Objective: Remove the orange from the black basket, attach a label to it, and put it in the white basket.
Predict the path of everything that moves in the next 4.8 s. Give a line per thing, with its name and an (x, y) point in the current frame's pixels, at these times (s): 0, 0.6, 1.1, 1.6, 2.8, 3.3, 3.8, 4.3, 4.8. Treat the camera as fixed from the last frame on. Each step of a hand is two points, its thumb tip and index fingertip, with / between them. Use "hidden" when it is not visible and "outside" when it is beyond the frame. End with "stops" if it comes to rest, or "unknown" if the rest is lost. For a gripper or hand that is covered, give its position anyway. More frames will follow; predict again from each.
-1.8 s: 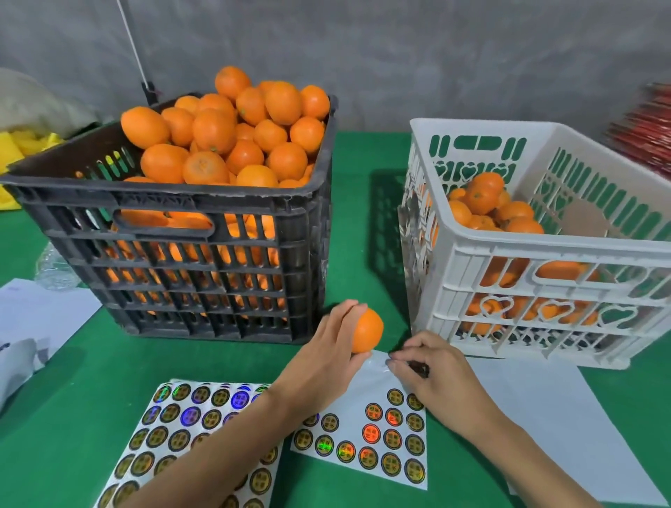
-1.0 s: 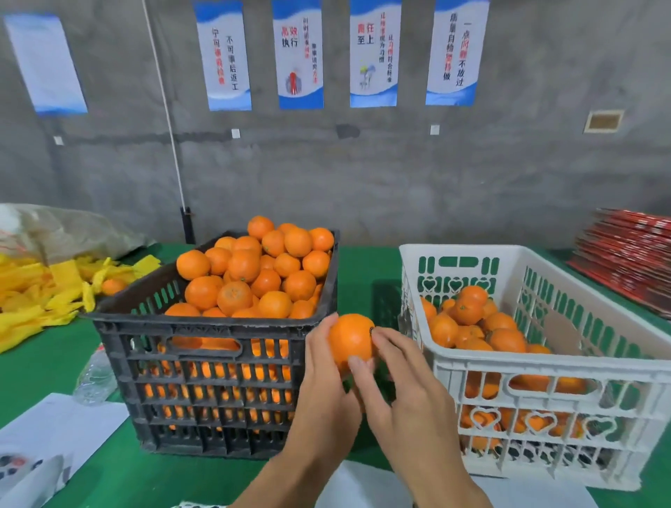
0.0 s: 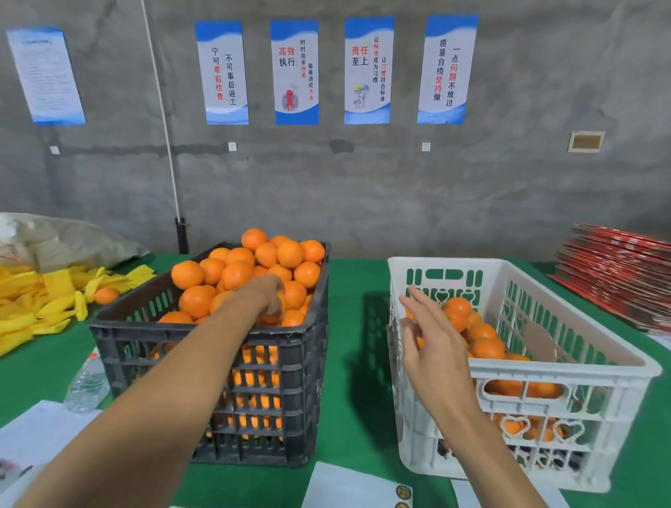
orange: (435, 312) (432, 335) stops
orange: (273, 313) (356, 373) (359, 461) (352, 461) (351, 465) (345, 381) (393, 300) hidden hidden
round holographic sticker: hidden hidden (395, 506) (395, 506) (391, 489) (357, 372) hidden hidden hidden
left hand: (278, 311)/(280, 288) (370, 392)/(356, 347) (369, 483)/(361, 435) (361, 482)/(353, 436) (364, 483)/(354, 436) (357, 393)/(348, 362) (395, 309)/(382, 277) (257, 339)/(247, 335) (337, 298)/(311, 254)
right hand: (408, 323)/(401, 298) (371, 390)/(374, 350) outside/(390, 486) outside/(386, 484) (392, 483)/(392, 497) (360, 383)/(355, 373) (378, 330)/(410, 283) (423, 329)/(407, 291) (334, 344)/(337, 302)

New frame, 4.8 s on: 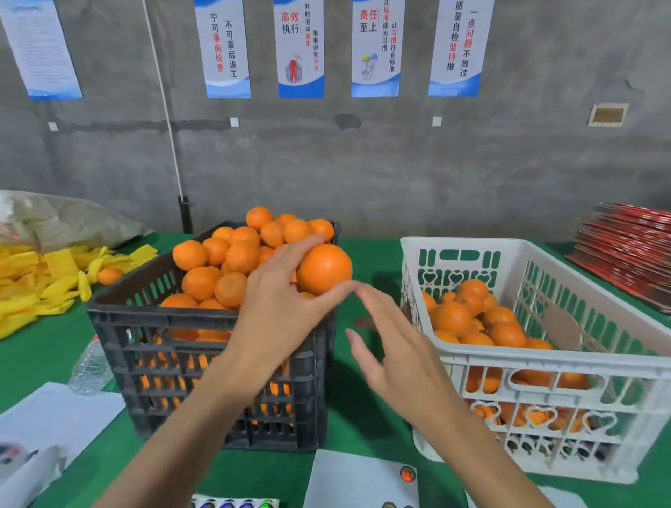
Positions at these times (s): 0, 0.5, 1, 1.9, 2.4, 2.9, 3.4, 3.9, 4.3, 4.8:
orange: (324, 269) (368, 421) (365, 449) (366, 441) (383, 337) (462, 285) hidden hidden hidden hidden
orange: hidden hidden hidden hidden hidden hidden hidden hidden (280, 243) (369, 410)
round holographic sticker: hidden outside outside (384, 436) (394, 336) hidden hidden hidden hidden hidden
left hand: (354, 283)/(324, 234) (387, 451)/(372, 393) (377, 469)/(369, 421) (384, 459)/(370, 404) (397, 359)/(384, 303) (387, 295)/(374, 250) (236, 332)/(223, 319) (233, 348)/(224, 327) (294, 245)/(287, 219) (385, 434)/(367, 378)
right hand: (350, 333)/(353, 287) (385, 457)/(388, 449) outside/(375, 493) (387, 437)/(385, 440) (398, 332)/(398, 303) (447, 304)/(459, 269) (431, 314)/(427, 302) (417, 322)/(413, 310) (387, 320)/(385, 299) (370, 439)/(382, 383)

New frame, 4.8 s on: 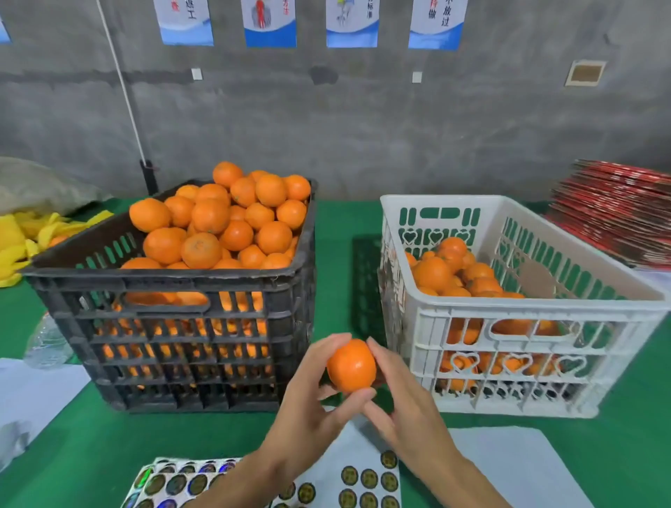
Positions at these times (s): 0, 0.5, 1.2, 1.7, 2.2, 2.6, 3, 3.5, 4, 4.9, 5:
orange: (351, 366) (336, 394) (336, 391) (340, 389) (354, 315) (422, 238) (441, 257) (465, 281) stops
orange: (210, 216) (210, 216) (210, 216) (210, 216) (210, 216) (210, 216) (210, 216) (211, 193) (349, 286) (338, 385) (339, 384)
left hand: (367, 387)/(348, 334) (350, 403)/(333, 371) (348, 403)/(331, 369) (353, 400)/(335, 364) (366, 307)/(359, 279) (365, 205)/(370, 210) (242, 250)/(212, 211) (239, 234)/(217, 212) (360, 317)/(348, 258) (353, 396)/(333, 363) (355, 397)/(334, 364)
right hand: (353, 393)/(364, 339) (358, 503)/(346, 450) (353, 470)/(352, 469) (372, 385)/(373, 387) (343, 368)/(369, 296) (430, 262)/(458, 204) (387, 268)/(397, 242) (377, 272)/(384, 249) (331, 313)/(369, 254) (347, 479)/(345, 458) (345, 473)/(343, 456)

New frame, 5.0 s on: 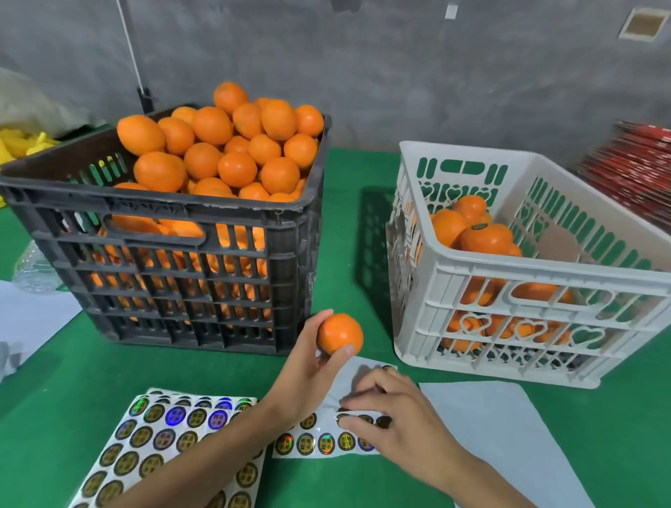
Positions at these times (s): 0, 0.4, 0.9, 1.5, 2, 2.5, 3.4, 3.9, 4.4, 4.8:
orange: (340, 334) (345, 340) (342, 340) (343, 340) (334, 338) (337, 341) (351, 341) (448, 230) hidden hidden
round holographic sticker: hidden hidden hidden hidden hidden (355, 412) (373, 340) (436, 251) hidden hidden
left hand: (355, 348)/(336, 313) (356, 358)/(341, 316) (355, 355)/(338, 315) (354, 355)/(338, 315) (346, 350)/(326, 317) (349, 354)/(328, 317) (360, 360)/(346, 314) (419, 260)/(411, 198) (287, 155)/(280, 149) (269, 180)/(260, 144)
right hand: (339, 419)/(338, 403) (342, 415)/(341, 406) (334, 420)/(346, 402) (345, 409)/(347, 405) (332, 425)/(360, 405) (344, 416)/(361, 417) (369, 343)/(372, 332) (438, 247)/(469, 200) (464, 190)/(447, 159) (409, 196)/(391, 172)

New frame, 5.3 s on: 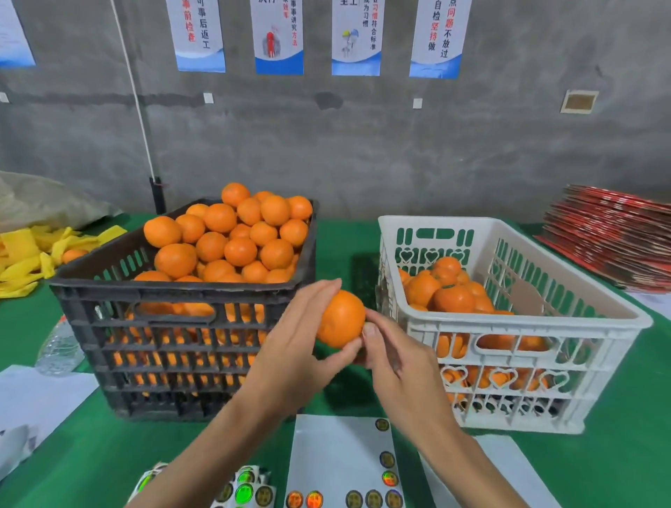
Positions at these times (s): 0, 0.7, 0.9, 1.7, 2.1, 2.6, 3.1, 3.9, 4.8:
orange: (340, 318) (326, 423) (328, 423) (337, 401) (357, 326) (390, 305) (418, 286) stops
orange: hidden hidden hidden hidden hidden hidden hidden (345, 286) (331, 397)
left hand: (361, 342)/(341, 282) (347, 426)/(327, 391) (348, 429)/(327, 394) (350, 390)/(344, 376) (350, 307)/(355, 291) (293, 261)/(286, 252) (252, 307)/(230, 294) (366, 294)/(351, 269) (350, 402)/(333, 382)
right hand: (367, 328)/(354, 316) (363, 445)/(366, 429) (360, 433)/(365, 436) (360, 391)/(355, 388) (336, 350)/(377, 299) (431, 297)/(415, 249) (374, 295)/(370, 278) (353, 312)/(374, 269) (354, 444)/(362, 416)

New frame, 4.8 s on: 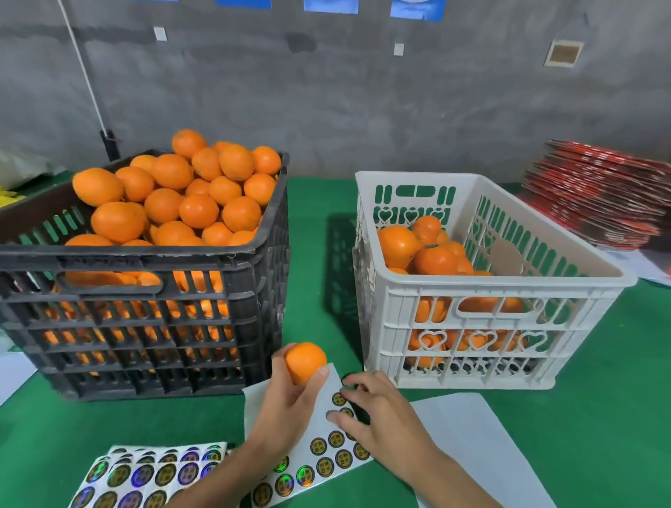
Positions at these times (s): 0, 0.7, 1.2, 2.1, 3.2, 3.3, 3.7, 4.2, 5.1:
orange: (305, 362) (306, 363) (306, 363) (378, 194) (495, 270) stops
orange: (236, 162) (236, 162) (236, 162) (236, 162) (310, 144) (325, 159) (317, 344) (308, 368) (304, 270)
left hand: (324, 369)/(306, 348) (327, 371)/(308, 348) (327, 370)/(308, 348) (349, 167)/(364, 188) (335, 162)/(326, 111) (353, 180)/(338, 118) (342, 352)/(325, 316) (322, 367)/(308, 344) (307, 253)/(315, 245)
right hand: (328, 411)/(337, 381) (320, 405)/(338, 390) (341, 384)/(340, 398) (370, 216)/(417, 171) (363, 213)/(378, 163) (332, 230)/(359, 173) (340, 363)/(333, 332) (336, 425)/(334, 399) (317, 284)/(318, 238)

